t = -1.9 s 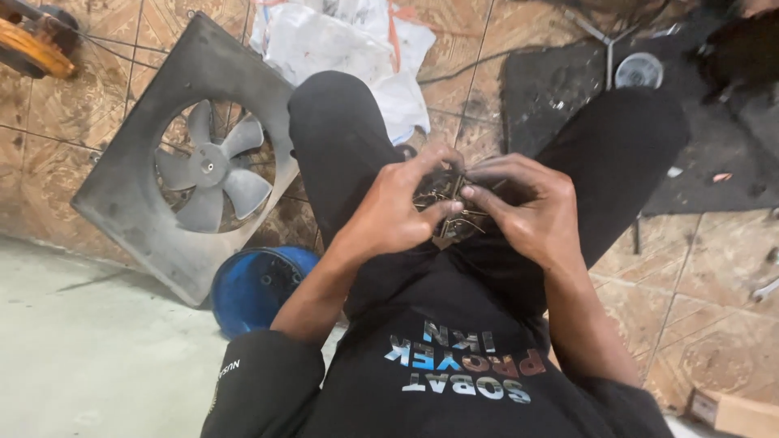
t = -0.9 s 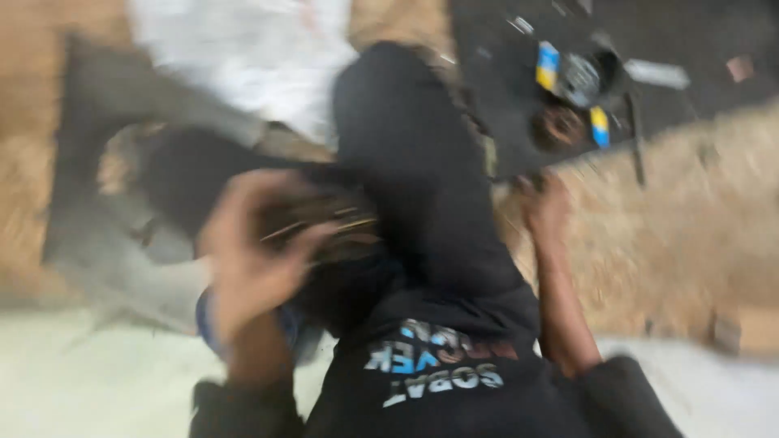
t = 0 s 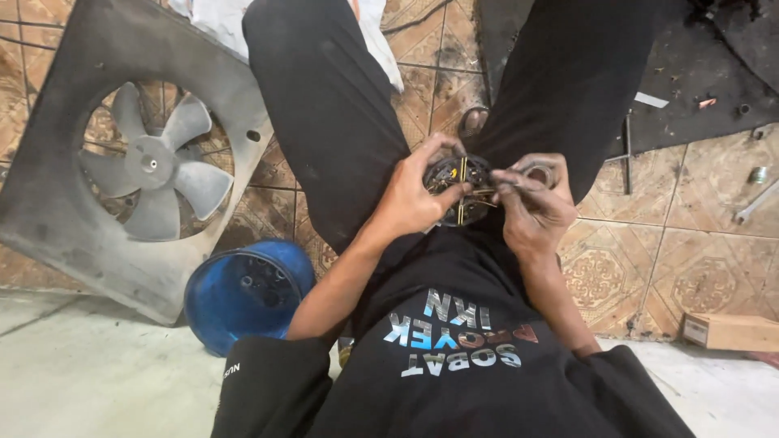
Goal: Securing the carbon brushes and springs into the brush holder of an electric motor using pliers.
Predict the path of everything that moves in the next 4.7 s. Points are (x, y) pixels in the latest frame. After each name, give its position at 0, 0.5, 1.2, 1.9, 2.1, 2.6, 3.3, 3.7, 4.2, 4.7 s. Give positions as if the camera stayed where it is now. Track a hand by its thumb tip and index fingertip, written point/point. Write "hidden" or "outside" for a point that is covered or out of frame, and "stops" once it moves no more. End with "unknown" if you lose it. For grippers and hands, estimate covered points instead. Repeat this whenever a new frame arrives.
round black carbon brush holder: (460, 190) (457, 197) (456, 199) (467, 197) (477, 198) (498, 232) (612, 252) (602, 255) (553, 234) (492, 220)
coiled silver solder wire: (536, 175) (525, 183) (509, 193) (529, 207) (548, 225) (583, 266) (681, 286) (759, 302) (621, 291) (541, 261)
left hand: (472, 192)/(468, 152) (466, 198)/(464, 161) (469, 199)/(467, 165) (481, 202)/(476, 157) (495, 211)/(488, 159) (521, 242)/(506, 199) (485, 174)/(456, 168) (467, 182)/(456, 178) (547, 237)/(559, 217) (492, 222)/(494, 210)
right hand: (497, 173)/(498, 170) (477, 169)/(486, 174) (473, 170)/(475, 181) (491, 175)/(491, 192) (503, 190)/(511, 205) (508, 230)/(527, 250) (668, 234)/(708, 235) (649, 247)/(692, 261) (562, 232)/(566, 257) (504, 226)/(507, 226)

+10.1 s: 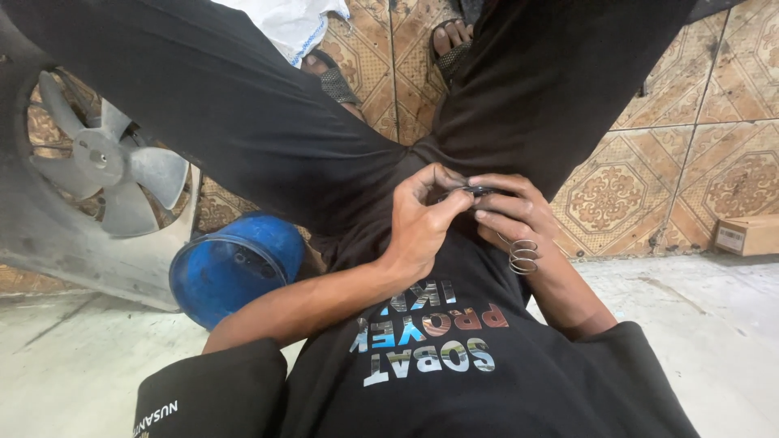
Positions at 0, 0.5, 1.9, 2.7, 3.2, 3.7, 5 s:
round black carbon brush holder: (471, 195) (473, 195) (432, 194) (425, 171) (430, 178) (448, 173) (454, 186)
coiled silver solder wire: (523, 255) (520, 257) (569, 214) (558, 147) (561, 136) (584, 172) (524, 233)
left hand: (467, 197)/(467, 193) (469, 194)/(467, 194) (398, 168)/(403, 161) (421, 184)/(385, 130) (420, 194)/(395, 134) (451, 179)/(428, 126) (454, 171)/(468, 171)
right hand: (471, 222)/(471, 216) (470, 226)/(471, 217) (494, 169)/(507, 185) (474, 152)/(488, 149) (471, 150)/(483, 146) (492, 143)/(504, 144) (467, 180)/(471, 189)

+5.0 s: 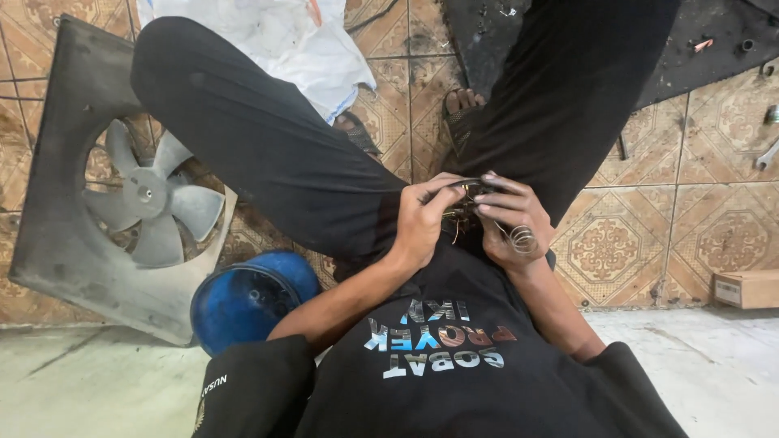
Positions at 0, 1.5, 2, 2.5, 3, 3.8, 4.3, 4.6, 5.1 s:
coiled silver solder wire: (521, 238) (501, 239) (510, 227) (511, 229) (506, 231) (499, 240) (499, 241) (496, 242) (494, 248)
left hand: (463, 191)/(474, 191) (455, 187)/(464, 190) (459, 183)/(468, 179) (460, 181)/(470, 178) (457, 184)/(463, 183) (452, 188)/(458, 196) (444, 184)/(457, 193) (457, 191)/(461, 195) (453, 193)/(455, 203)
right hand: (474, 196)/(477, 203) (477, 195)/(461, 209) (476, 184)/(472, 198) (473, 186)/(471, 197) (476, 184)/(465, 202) (478, 194)/(460, 210) (478, 192)/(457, 208) (473, 197)/(456, 209) (467, 212)/(453, 213)

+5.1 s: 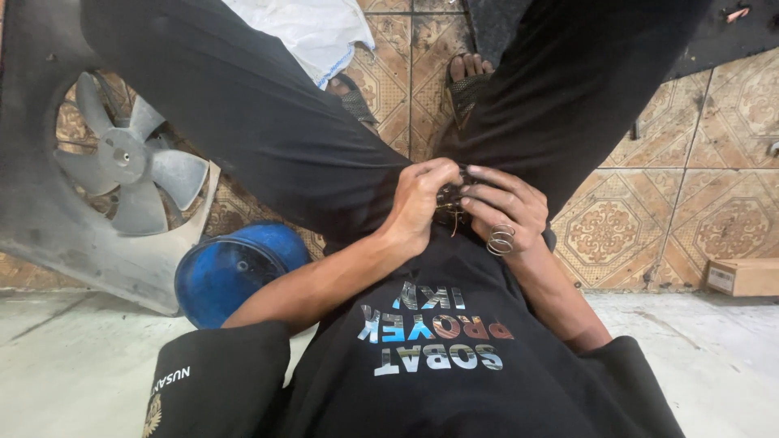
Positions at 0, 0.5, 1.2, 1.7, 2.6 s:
coiled silver solder wire: (500, 241) (500, 240) (497, 240) (506, 222) (601, 162)
left hand: (458, 177)/(460, 188) (457, 180)/(459, 187) (453, 181)/(452, 188) (449, 174)/(456, 176) (421, 161)/(430, 153)
right hand: (473, 201)/(457, 201) (469, 201)/(455, 201) (467, 199)/(452, 202) (475, 175)/(460, 189) (521, 157)/(532, 159)

